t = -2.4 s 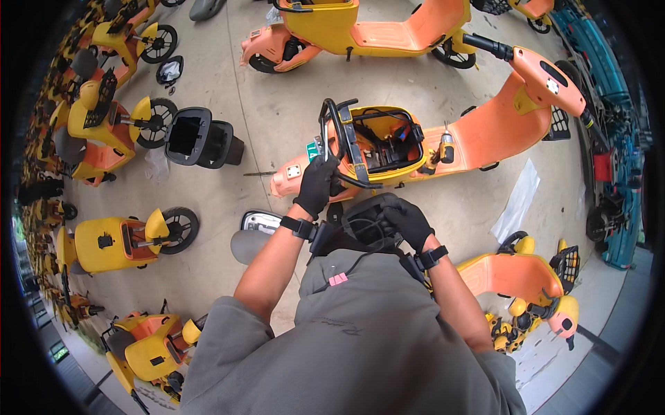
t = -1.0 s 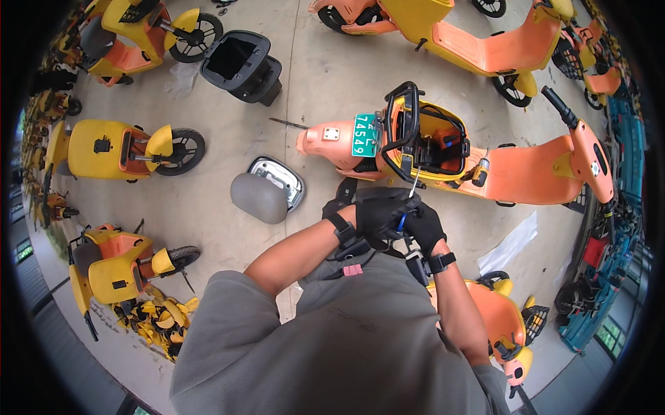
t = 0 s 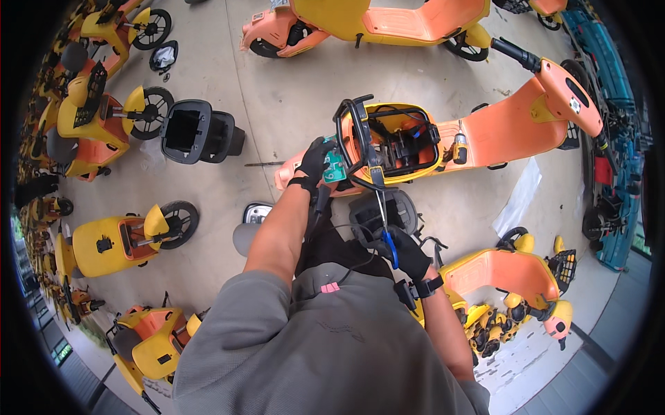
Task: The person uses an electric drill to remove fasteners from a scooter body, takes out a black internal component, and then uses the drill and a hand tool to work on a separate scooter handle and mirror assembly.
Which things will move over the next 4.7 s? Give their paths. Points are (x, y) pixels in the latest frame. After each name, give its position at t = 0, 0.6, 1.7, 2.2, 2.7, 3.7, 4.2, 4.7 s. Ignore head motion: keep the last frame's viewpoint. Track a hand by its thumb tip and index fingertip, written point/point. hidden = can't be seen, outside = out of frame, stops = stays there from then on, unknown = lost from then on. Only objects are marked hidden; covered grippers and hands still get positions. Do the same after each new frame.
blue-handled screwdriver: (389, 237) (353, 203) (326, 185) (359, 208) (390, 221) (349, 191) (354, 154) (360, 129)
left hand: (332, 143)/(332, 138) (330, 152)/(329, 159) (305, 180)/(301, 191) (252, 222)/(248, 222) (266, 313)/(263, 313) (362, 172)/(363, 187) (360, 149)/(370, 155) (366, 143)/(365, 143)
right hand: (377, 247)/(379, 239) (342, 210)/(344, 203) (317, 185)/(321, 191) (352, 216)/(356, 214) (383, 226)/(388, 223) (348, 204)/(358, 181) (368, 185)/(373, 175) (401, 291)/(396, 290)

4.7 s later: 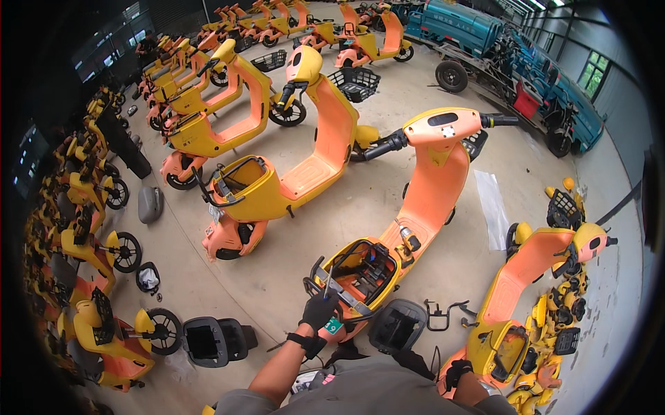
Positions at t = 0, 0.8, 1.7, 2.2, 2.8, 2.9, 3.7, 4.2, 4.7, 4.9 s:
blue-handled screwdriver: (327, 289) (314, 299) (433, 225) (481, 187) (483, 141) (476, 138) (427, 92) (417, 114) (380, 102) (332, 70)
left hand: (337, 297)/(337, 296) (321, 309)/(318, 308) (398, 292)/(395, 292) (481, 192)/(480, 194) (487, 145)/(485, 147) (482, 142)/(480, 145) (431, 94)/(432, 95) (423, 113)/(425, 114) (389, 100)/(388, 103) (338, 71)/(339, 71)
right hand: (453, 362)/(448, 365) (486, 336)/(487, 338) (491, 264)/(495, 267) (521, 236)/(522, 238) (511, 154)/(513, 154) (507, 144)/(510, 145) (474, 105)/(477, 104) (428, 75)/(429, 75) (378, 48)/(379, 49) (369, 41)/(370, 43)

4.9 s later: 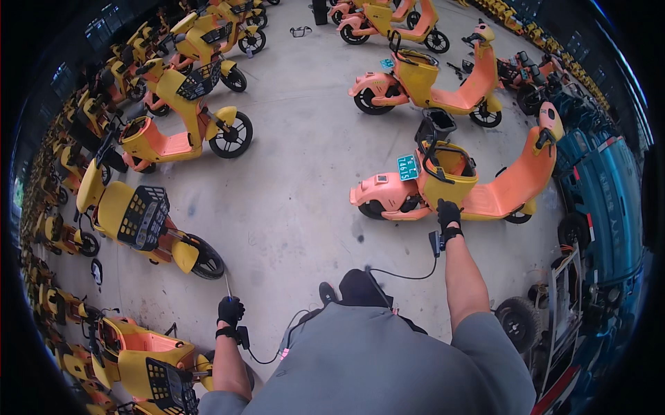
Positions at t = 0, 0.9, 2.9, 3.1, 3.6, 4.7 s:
blue-handled screwdriver: (230, 295) (236, 194) (277, 76) (274, 68) (264, 73) hidden
black tubular rear rack: (429, 147) (414, 90) (373, 24) (357, 16) (318, 18) (303, 33)
black tubular rear rack: (402, 50) (402, 50) (379, 37) (362, 26) (319, 23) (303, 37)
left hand: (239, 303)/(240, 305) (242, 204)/(241, 205) (283, 81)/(282, 81) (280, 71)/(279, 71) (273, 72)/(271, 72) (265, 23)/(267, 23)
right hand: (436, 199)/(436, 206) (428, 94)/(425, 99) (379, 25)/(381, 27) (364, 17)/(366, 19) (318, 17)/(320, 18) (302, 33)/(304, 31)

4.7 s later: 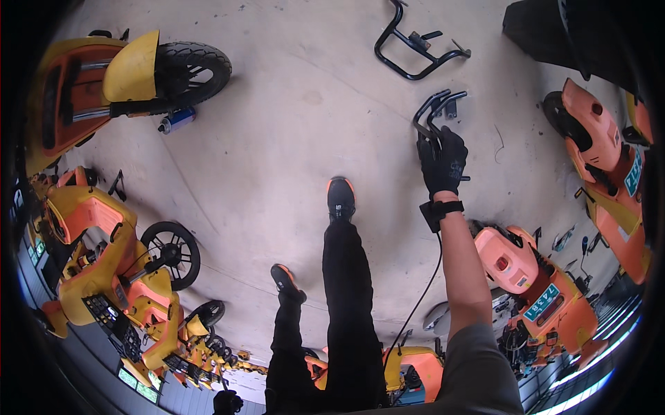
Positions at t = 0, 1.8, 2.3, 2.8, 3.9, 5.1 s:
blue-handled screwdriver: hidden (198, 377) (317, 342) (377, 358) (365, 350) hidden
black tubular rear rack: (439, 112) (453, 137) (453, 137) hidden hidden hidden
black tubular rear rack: (430, 114) (444, 142) (444, 142) hidden hidden hidden
left hand: (229, 392)/(234, 393) (209, 377)/(210, 378) (337, 352)/(334, 352) (388, 355)/(392, 356) (363, 350)/(364, 347) (302, 372)/(302, 372)
right hand: (427, 142)/(445, 127) (450, 312)/(447, 317) (526, 245)/(531, 245) (309, 235)/(316, 236) (245, 340)/(245, 341) (233, 354)/(234, 353)

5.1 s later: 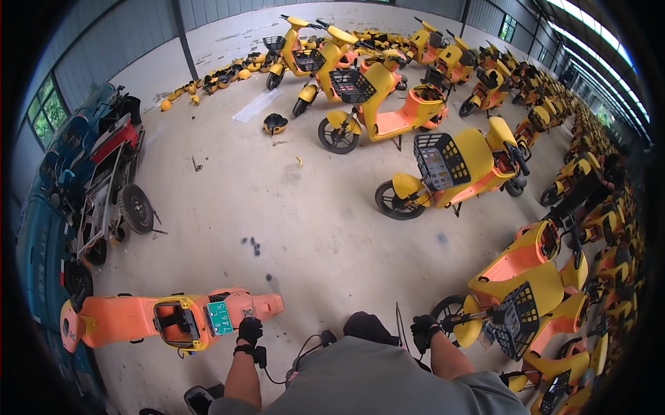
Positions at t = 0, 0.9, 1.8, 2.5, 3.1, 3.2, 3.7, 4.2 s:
blue-handled screwdriver: hidden hidden (215, 171) (209, 131) (228, 92) (227, 94) (266, 75) (304, 60)
left hand: (261, 331)/(260, 329) (275, 275)/(275, 277) (219, 173)/(220, 173) (209, 132)/(208, 134) (228, 93)/(227, 94) (227, 95)/(226, 97) (263, 71)/(259, 73) (302, 60)/(300, 62)
right hand: (412, 317)/(412, 321) (326, 180)/(329, 185) (299, 122)/(300, 123) (277, 98)/(278, 100) (288, 83)/(287, 85) (290, 81)/(289, 83) (299, 65)/(299, 67) (315, 68)/(314, 72)

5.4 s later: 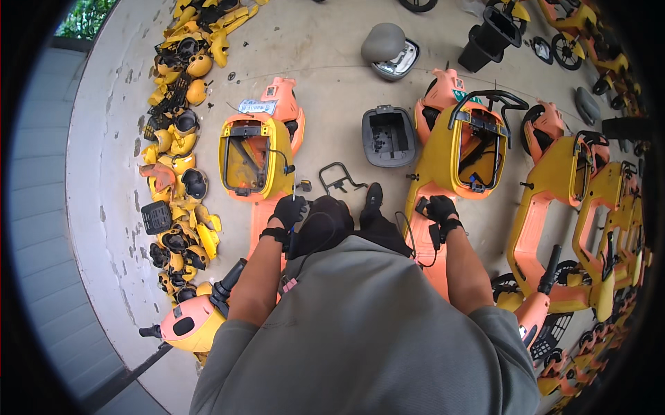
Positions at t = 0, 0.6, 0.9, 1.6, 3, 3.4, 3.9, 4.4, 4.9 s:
blue-handled screwdriver: (293, 195) (287, 181) (283, 184) (284, 132) (261, 71) (283, 51) (292, 64) (297, 96) hidden
yellow and black cordless drill: (423, 206) (423, 206) (423, 206) (423, 206) (437, 221) (437, 219) (458, 241) (514, 187) (493, 151)
left hand: (304, 209)/(305, 206) (293, 206)/(297, 194) (289, 210)/(293, 199) (291, 145)/(293, 146) (261, 83)/(260, 88) (281, 63)/(274, 68) (292, 74)/(285, 80) (294, 115)/(296, 113) (297, 153)/(296, 150)
right hand: (429, 199)/(427, 203) (453, 203)/(449, 207) (451, 201)/(448, 204) (442, 230)/(441, 233) (419, 211)/(425, 223) (428, 208)/(430, 213) (442, 233)/(446, 237) (494, 194)/(502, 191) (480, 161)/(485, 147)

